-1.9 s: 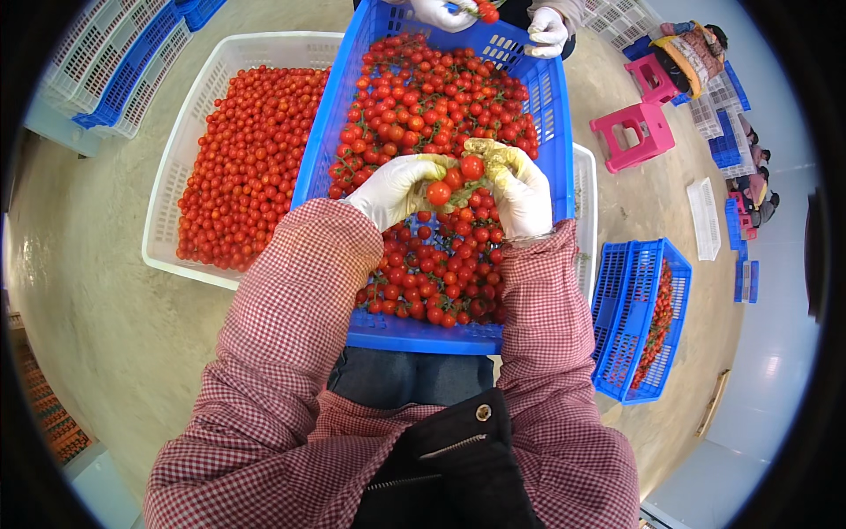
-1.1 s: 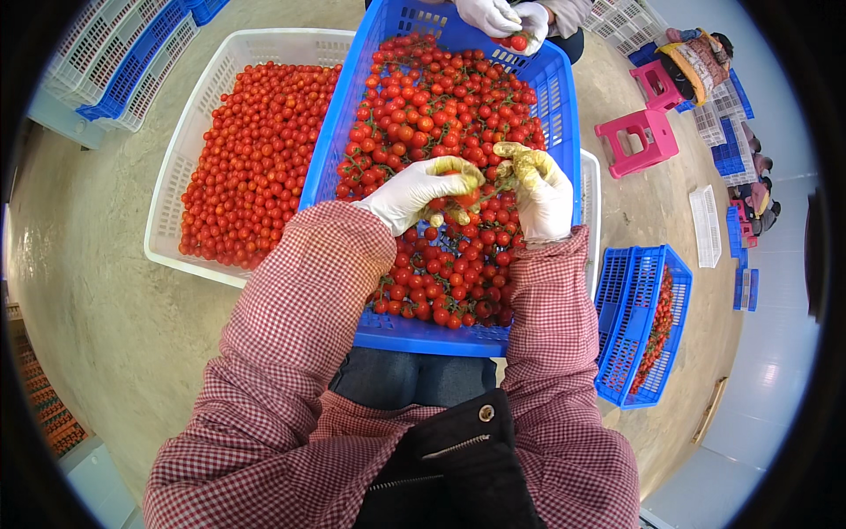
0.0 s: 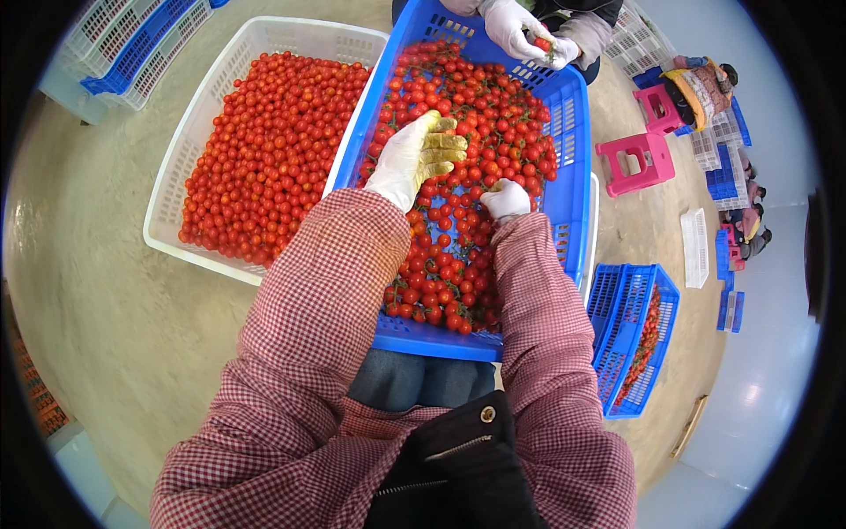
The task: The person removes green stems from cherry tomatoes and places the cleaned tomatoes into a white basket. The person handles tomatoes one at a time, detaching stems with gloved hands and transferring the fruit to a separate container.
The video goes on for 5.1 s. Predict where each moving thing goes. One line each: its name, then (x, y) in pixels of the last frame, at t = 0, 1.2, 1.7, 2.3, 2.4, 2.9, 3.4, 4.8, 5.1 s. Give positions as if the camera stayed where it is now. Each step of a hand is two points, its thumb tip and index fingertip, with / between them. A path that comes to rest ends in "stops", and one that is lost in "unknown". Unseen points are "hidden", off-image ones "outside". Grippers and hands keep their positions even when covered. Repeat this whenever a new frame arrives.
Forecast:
cherry tomato cluster: hidden (497, 182) (491, 183) (495, 191) (492, 190) (432, 138) hidden hidden hidden
left hand: (431, 114)/(453, 127) (475, 163)/(489, 158) (473, 152)/(489, 154) (488, 182)/(500, 177) (493, 180)/(504, 172) (429, 104)/(444, 111) (342, 80)/(365, 77) (427, 117)/(444, 125) (433, 126)/(449, 134)
right hand: (484, 195)/(493, 193) (516, 206)/(508, 181) (528, 202)/(523, 175) (531, 190)/(531, 168) (524, 188)/(530, 167) (564, 184)/(573, 178) (502, 186)/(499, 179) (466, 208)/(471, 191) (469, 194)/(474, 186)

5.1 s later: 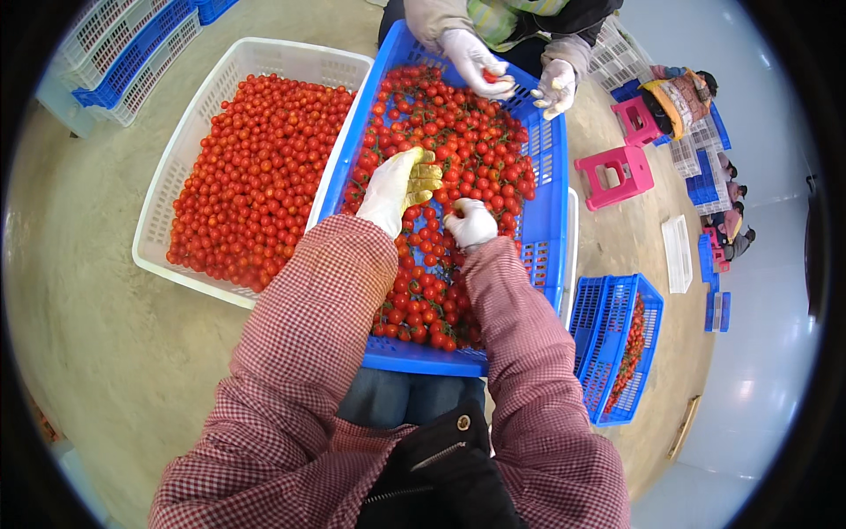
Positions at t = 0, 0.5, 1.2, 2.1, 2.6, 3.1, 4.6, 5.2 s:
pair of cherry tomatoes: hidden (468, 191) (452, 205) (421, 191) (422, 198) (440, 232) (414, 180) hidden
cherry tomato cluster: hidden hidden hidden hidden (507, 203) (497, 214) (423, 152) hidden
left hand: (415, 151)/(430, 158) (432, 163)/(453, 178) (455, 188)/(466, 193) (425, 161)/(438, 165) (435, 168)/(445, 176) (474, 215)/(478, 207) (420, 142)/(439, 145) (345, 113)/(373, 110)
right hand: (450, 215)/(455, 207) (487, 188)/(466, 178) (474, 197)/(472, 189) (457, 236)/(454, 219) (519, 204)/(506, 178) (514, 217)/(507, 185) (511, 193)/(512, 184) (460, 217)/(461, 199)

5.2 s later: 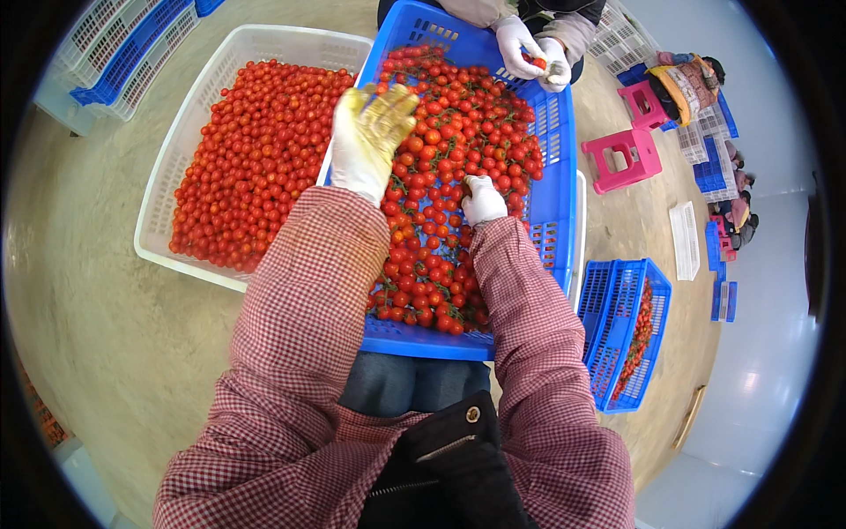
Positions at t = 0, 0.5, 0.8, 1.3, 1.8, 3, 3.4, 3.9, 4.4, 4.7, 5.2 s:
cherry tomato cluster: hidden hidden hidden hidden (501, 168) (481, 167) (468, 187) (481, 188) (458, 195) (450, 194) hidden
left hand: (345, 91)/(374, 88) (383, 103)/(412, 106) (385, 104)/(412, 108) (372, 101)/(400, 104) (397, 109)/(422, 116) (469, 165)/(464, 156) (469, 162)/(475, 166) (477, 189)/(483, 182) (467, 169)/(472, 182) (466, 164)/(467, 167) (292, 100)/(327, 91)
right hand: (466, 198)/(467, 180) (456, 203)/(459, 192) (579, 175)/(585, 163) (528, 187)/(525, 179) (505, 182)/(502, 171) (480, 188)/(478, 183) (488, 200)/(476, 187) (522, 183)/(511, 171) (500, 185)/(505, 164) (520, 178)/(526, 165) (582, 212)/(583, 201)

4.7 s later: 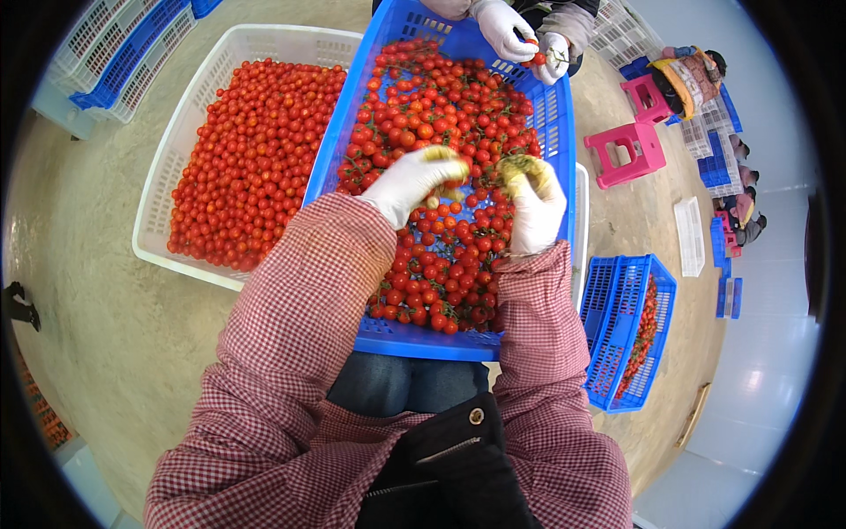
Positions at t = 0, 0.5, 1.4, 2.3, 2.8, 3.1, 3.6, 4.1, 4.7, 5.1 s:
cherry tomato cluster: hidden hidden (468, 167) (483, 165) (490, 154) (483, 160) (474, 170) (410, 154) (413, 167) hidden
left hand: (457, 157)/(459, 161) (279, 98)/(316, 88) (445, 161)/(453, 163) (445, 151)/(460, 155) (455, 153)/(470, 172) (462, 173)/(474, 173) (460, 158)/(471, 162) (410, 117)/(430, 124) (420, 133)/(437, 142) (453, 153)/(465, 178)
right hand: (514, 171)/(520, 158) (582, 207)/(583, 195) (481, 183)/(479, 153) (496, 171)/(491, 152) (511, 162)/(492, 149) (511, 166)/(491, 154) (511, 175)/(487, 169) (613, 208)/(619, 211) (476, 256)/(464, 237) (493, 201)/(487, 184)

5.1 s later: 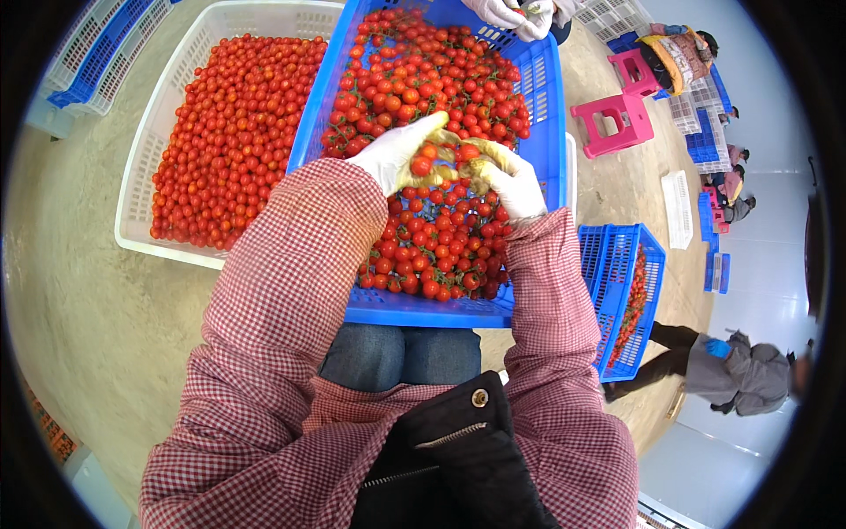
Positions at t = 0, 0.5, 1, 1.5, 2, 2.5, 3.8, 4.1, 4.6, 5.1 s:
red cherry tomato: (423, 163) (410, 135) (418, 163) (367, 85) hidden hidden hidden hidden hidden hidden
cherry tomato cluster: hidden hidden hidden hidden (443, 192) (438, 149) (404, 133) (406, 136) (414, 127) hidden
left hand: (440, 116)/(453, 142) (423, 100)/(440, 116) (439, 123)/(451, 140) (341, 52)/(383, 49) (404, 85)/(419, 92) (437, 124)/(452, 140) (411, 109)/(421, 110) (414, 113)/(425, 118) (405, 89)/(440, 110) (297, 45)/(348, 39)
right hand: (482, 165)/(476, 148) (458, 222)/(454, 211) (466, 165)/(461, 150) (442, 217)/(441, 194) (455, 185)/(449, 165) (455, 155)/(461, 136) (449, 188)/(445, 165) (455, 187)/(454, 177) (462, 174)/(458, 153) (458, 197)/(456, 173)

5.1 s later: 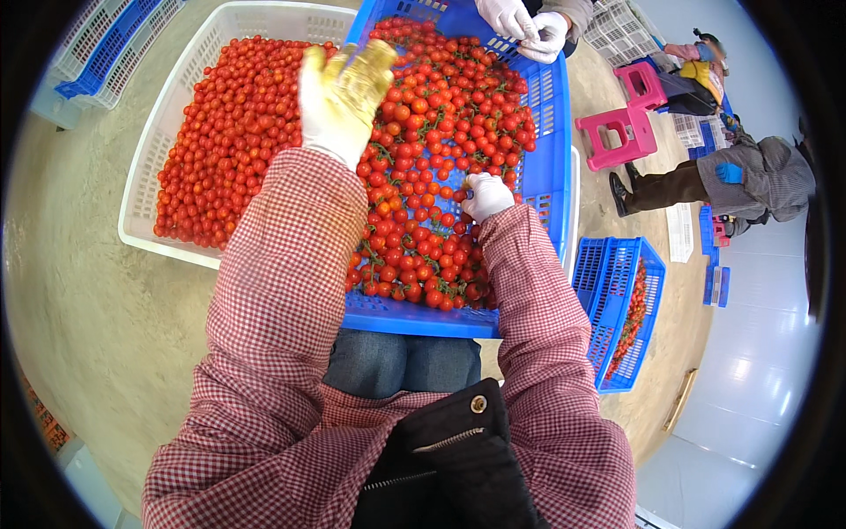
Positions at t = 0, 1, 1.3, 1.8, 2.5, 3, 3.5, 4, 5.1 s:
left hand: (311, 51)/(361, 46) (402, 108)/(418, 106) (411, 121)/(425, 110) (413, 119)/(423, 122) (257, 67)/(323, 46) (351, 57)/(393, 65) (380, 68)/(415, 79) (375, 68)/(408, 79) (441, 133)/(447, 131)
right hand: (463, 207)/(461, 184) (459, 183)/(459, 161) (441, 199)/(441, 169) (434, 180)/(434, 157) (499, 166)/(496, 148) (431, 177)/(430, 160) (411, 188)/(417, 170) (584, 178)/(587, 162) (474, 163)/(453, 157)

